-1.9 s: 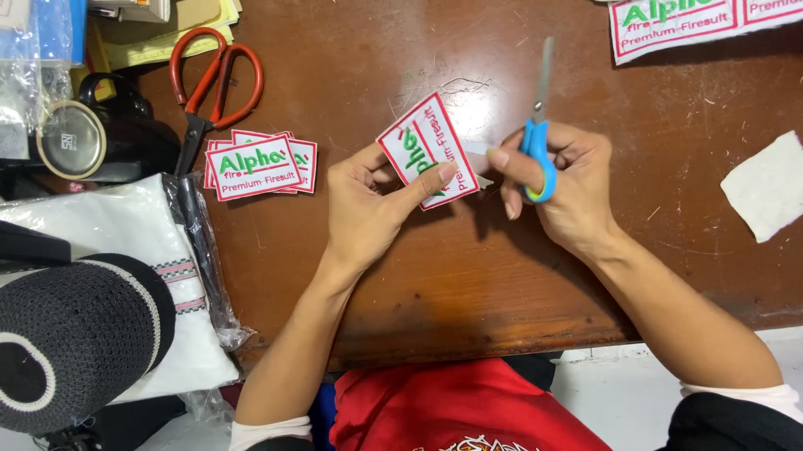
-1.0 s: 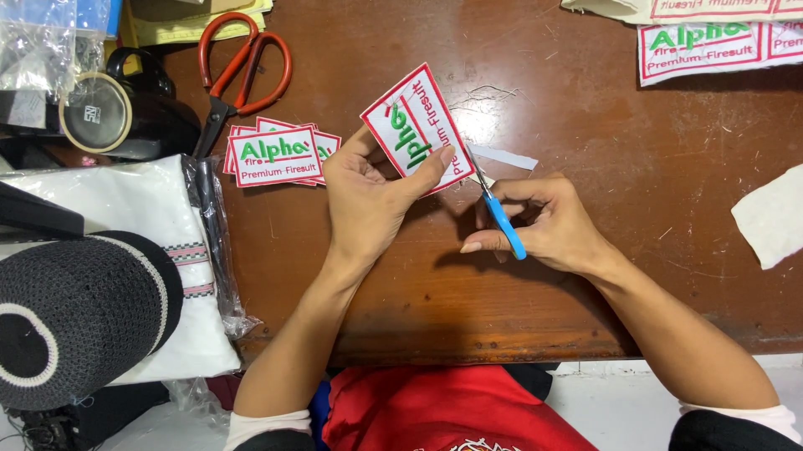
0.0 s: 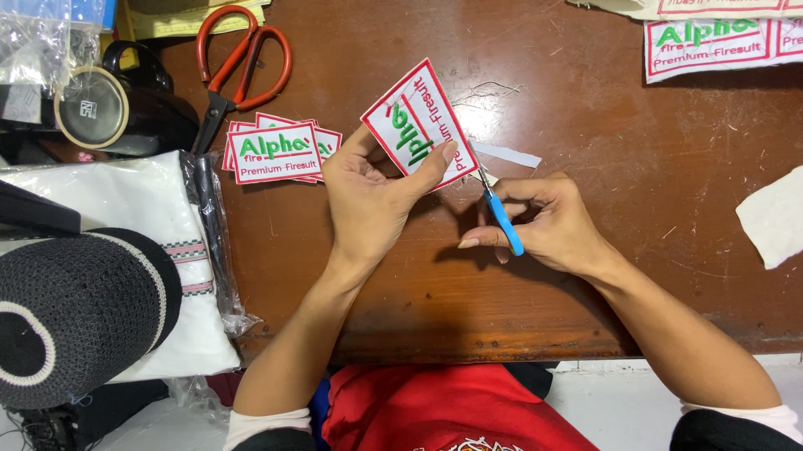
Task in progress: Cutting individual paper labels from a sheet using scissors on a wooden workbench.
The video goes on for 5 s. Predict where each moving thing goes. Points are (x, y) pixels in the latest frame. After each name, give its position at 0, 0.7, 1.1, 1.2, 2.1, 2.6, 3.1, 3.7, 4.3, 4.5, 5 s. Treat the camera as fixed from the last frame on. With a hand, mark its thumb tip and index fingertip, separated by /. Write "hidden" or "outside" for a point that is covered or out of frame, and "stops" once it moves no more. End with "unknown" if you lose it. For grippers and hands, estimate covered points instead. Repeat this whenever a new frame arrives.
blue-handled scissors: (491, 195) (492, 195) (492, 195) (492, 195) (501, 192) (539, 161) (555, 157) (580, 137) (560, 152) (584, 135) (544, 155)
single Alpha label with red border: (419, 127) (423, 129) (425, 130) (425, 130) (427, 130) (425, 128) (469, 188) (460, 190) (464, 195) (460, 188) (452, 183)
left hand: (451, 150)/(420, 118) (455, 153)/(424, 120) (457, 153)/(426, 120) (458, 153)/(426, 120) (459, 154)/(430, 122) (459, 158)/(431, 126) (467, 192)/(478, 141) (485, 182)/(486, 168) (494, 185)/(493, 174) (485, 180)/(484, 166) (484, 170)/(479, 149)
right hand: (466, 244)/(483, 237) (465, 242)/(484, 237) (464, 242)/(485, 237) (464, 241)/(485, 235) (469, 240)/(484, 226) (489, 189)/(497, 169) (510, 181)/(518, 174) (524, 154)/(528, 151) (508, 175)/(517, 165) (528, 151)/(534, 147) (502, 185)/(509, 183)

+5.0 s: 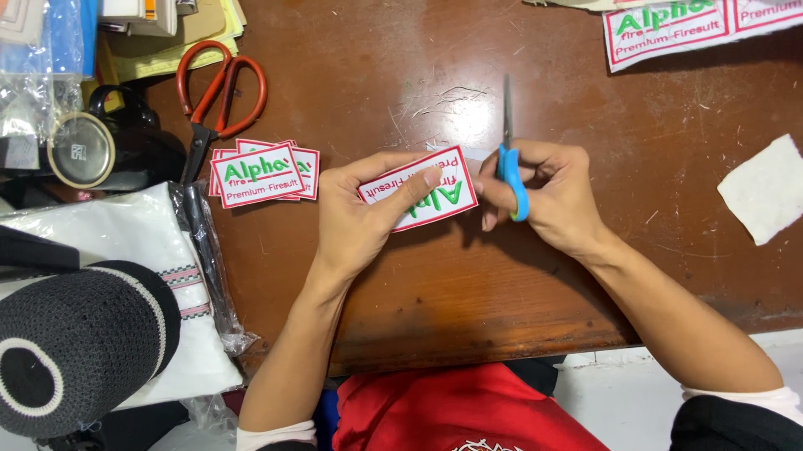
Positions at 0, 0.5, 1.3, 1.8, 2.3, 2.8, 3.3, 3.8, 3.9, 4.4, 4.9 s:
blue-handled scissors: (508, 153) (474, 194) (474, 197) (474, 197) (475, 194) (474, 193) (473, 192) (474, 185) (472, 187) (488, 175) (531, 134)
single Alpha label with red border: (419, 189) (407, 188) (411, 186) (410, 186) (409, 186) (408, 186) (407, 186) (406, 184) (406, 185) (402, 181) (424, 186)
left hand: (447, 174)/(442, 154) (432, 163)/(422, 147) (433, 162)/(424, 146) (433, 162)/(424, 146) (431, 162)/(421, 146) (431, 161)/(421, 144) (432, 162)/(422, 146) (428, 160)/(418, 144) (428, 160)/(418, 144) (422, 157)/(413, 140) (445, 171)/(436, 147)
right hand: (471, 186)/(479, 183) (443, 228)/(460, 230) (440, 227)/(454, 230) (440, 228)/(454, 230) (442, 228)/(455, 228) (443, 225)/(459, 227) (440, 223)/(458, 220) (443, 217)/(458, 213) (441, 220)/(458, 215) (452, 205)/(468, 209) (475, 165)/(497, 149)

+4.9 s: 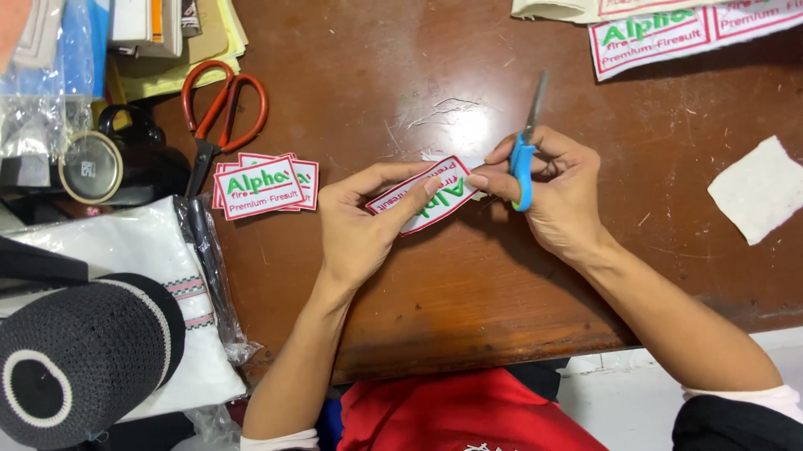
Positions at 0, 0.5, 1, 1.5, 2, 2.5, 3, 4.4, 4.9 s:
blue-handled scissors: (523, 144) (523, 145) (533, 140) (491, 173) (488, 197) (486, 200) (489, 197) (479, 182) (507, 147)
single Alpha label with red border: (422, 195) (424, 188) (438, 193) (409, 206) (398, 212) (400, 216) (400, 216) (417, 190) (433, 164)
left hand: (441, 181)/(433, 158) (440, 176)/(429, 152) (440, 179)/(427, 158) (431, 176)/(424, 168) (426, 181)/(426, 177) (429, 185)/(427, 186) (429, 183)/(427, 185) (420, 157)/(421, 143) (437, 165)/(436, 147)
right hand: (470, 175)/(491, 159) (470, 174)/(493, 157) (478, 167)/(500, 152) (459, 219)/(473, 201) (481, 249)/(490, 210) (477, 244)/(495, 216) (480, 243)/(488, 207) (445, 221)/(452, 195) (465, 181)/(475, 167)

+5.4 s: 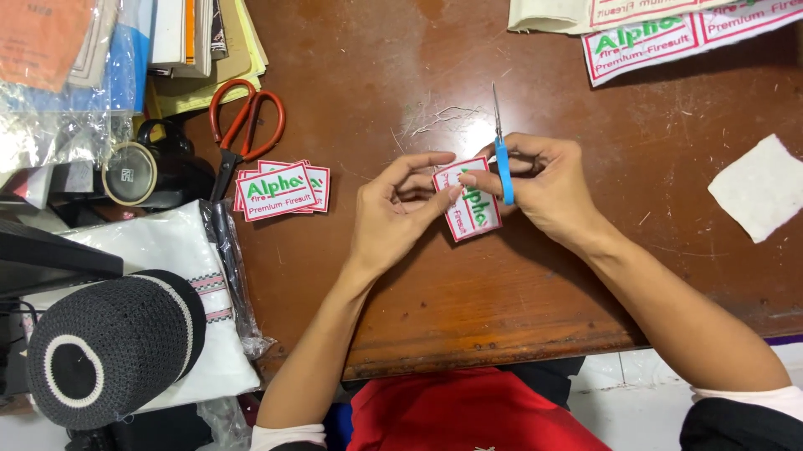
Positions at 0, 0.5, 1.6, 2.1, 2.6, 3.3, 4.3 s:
blue-handled scissors: (501, 147) (525, 131) (498, 159) (496, 158) (506, 145) (466, 200) (503, 147)
single Alpha label with red border: (467, 199) (442, 162) (446, 207) (445, 222) (448, 204) (415, 174) (450, 187)
left hand: (462, 192)/(449, 154) (415, 164)/(399, 132) (454, 199)/(452, 161) (440, 178)/(443, 171) (443, 187)/(445, 186) (401, 155)/(413, 161) (443, 176)/(450, 178)
right hand: (460, 178)/(473, 160) (486, 174)/(502, 152) (468, 192)/(471, 188) (469, 196)/(469, 194) (469, 179)/(472, 178) (450, 244)/(460, 241) (468, 179)/(478, 171)

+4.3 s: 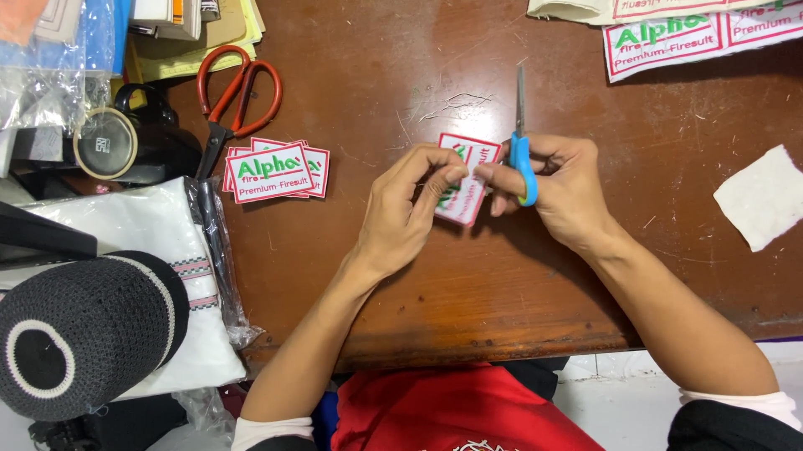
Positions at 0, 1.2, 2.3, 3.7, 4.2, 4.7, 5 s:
blue-handled scissors: (519, 140) (479, 190) (473, 200) (548, 121) (494, 172) (498, 163) (504, 154)
single Alpha label with red border: (462, 179) (454, 175) (447, 155) (494, 143) (459, 194) (457, 196) (449, 193)
left hand: (458, 167)/(464, 170) (447, 162)/(445, 158) (429, 150)/(426, 143) (439, 173)/(440, 166) (450, 172)/(450, 162) (448, 170)/(446, 166) (441, 163)/(433, 154)
right hand: (480, 172)/(490, 163) (463, 198)/(479, 187) (455, 248)/(464, 238) (506, 141)/(518, 141) (468, 196)/(478, 197) (470, 192)/(476, 194) (469, 191)/(482, 185)

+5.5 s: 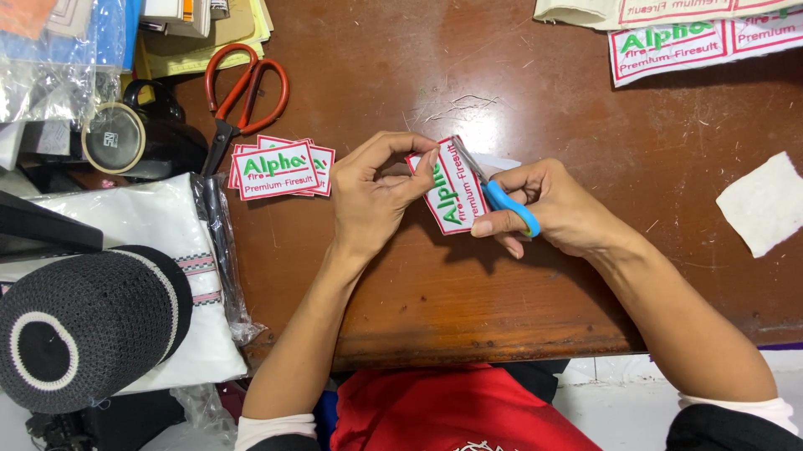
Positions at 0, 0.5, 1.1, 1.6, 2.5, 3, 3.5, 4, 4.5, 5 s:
blue-handled scissors: (491, 188) (492, 184) (468, 205) (467, 201) (465, 216) (519, 145) (549, 125) (499, 183) (488, 192) (484, 197)
single Alpha label with red border: (449, 187) (448, 181) (447, 161) (459, 163) (458, 157) (471, 165) (489, 130) (443, 149) (452, 156) (454, 158)
left hand: (434, 156)/(431, 148) (428, 152)/(427, 143) (415, 135)/(420, 130) (431, 137)/(432, 132) (411, 132)/(418, 129) (430, 138)/(435, 133) (441, 178)/(430, 132) (429, 142)/(422, 122) (437, 153)/(440, 136) (436, 155)/(442, 142)
right hand: (469, 236)/(495, 232) (473, 234)/(500, 230) (455, 248)/(465, 248) (455, 231)/(460, 246) (453, 262)/(463, 256) (488, 180)/(497, 171) (511, 152)/(521, 150) (475, 233)/(485, 213) (468, 237)/(477, 230) (465, 246)/(481, 241)

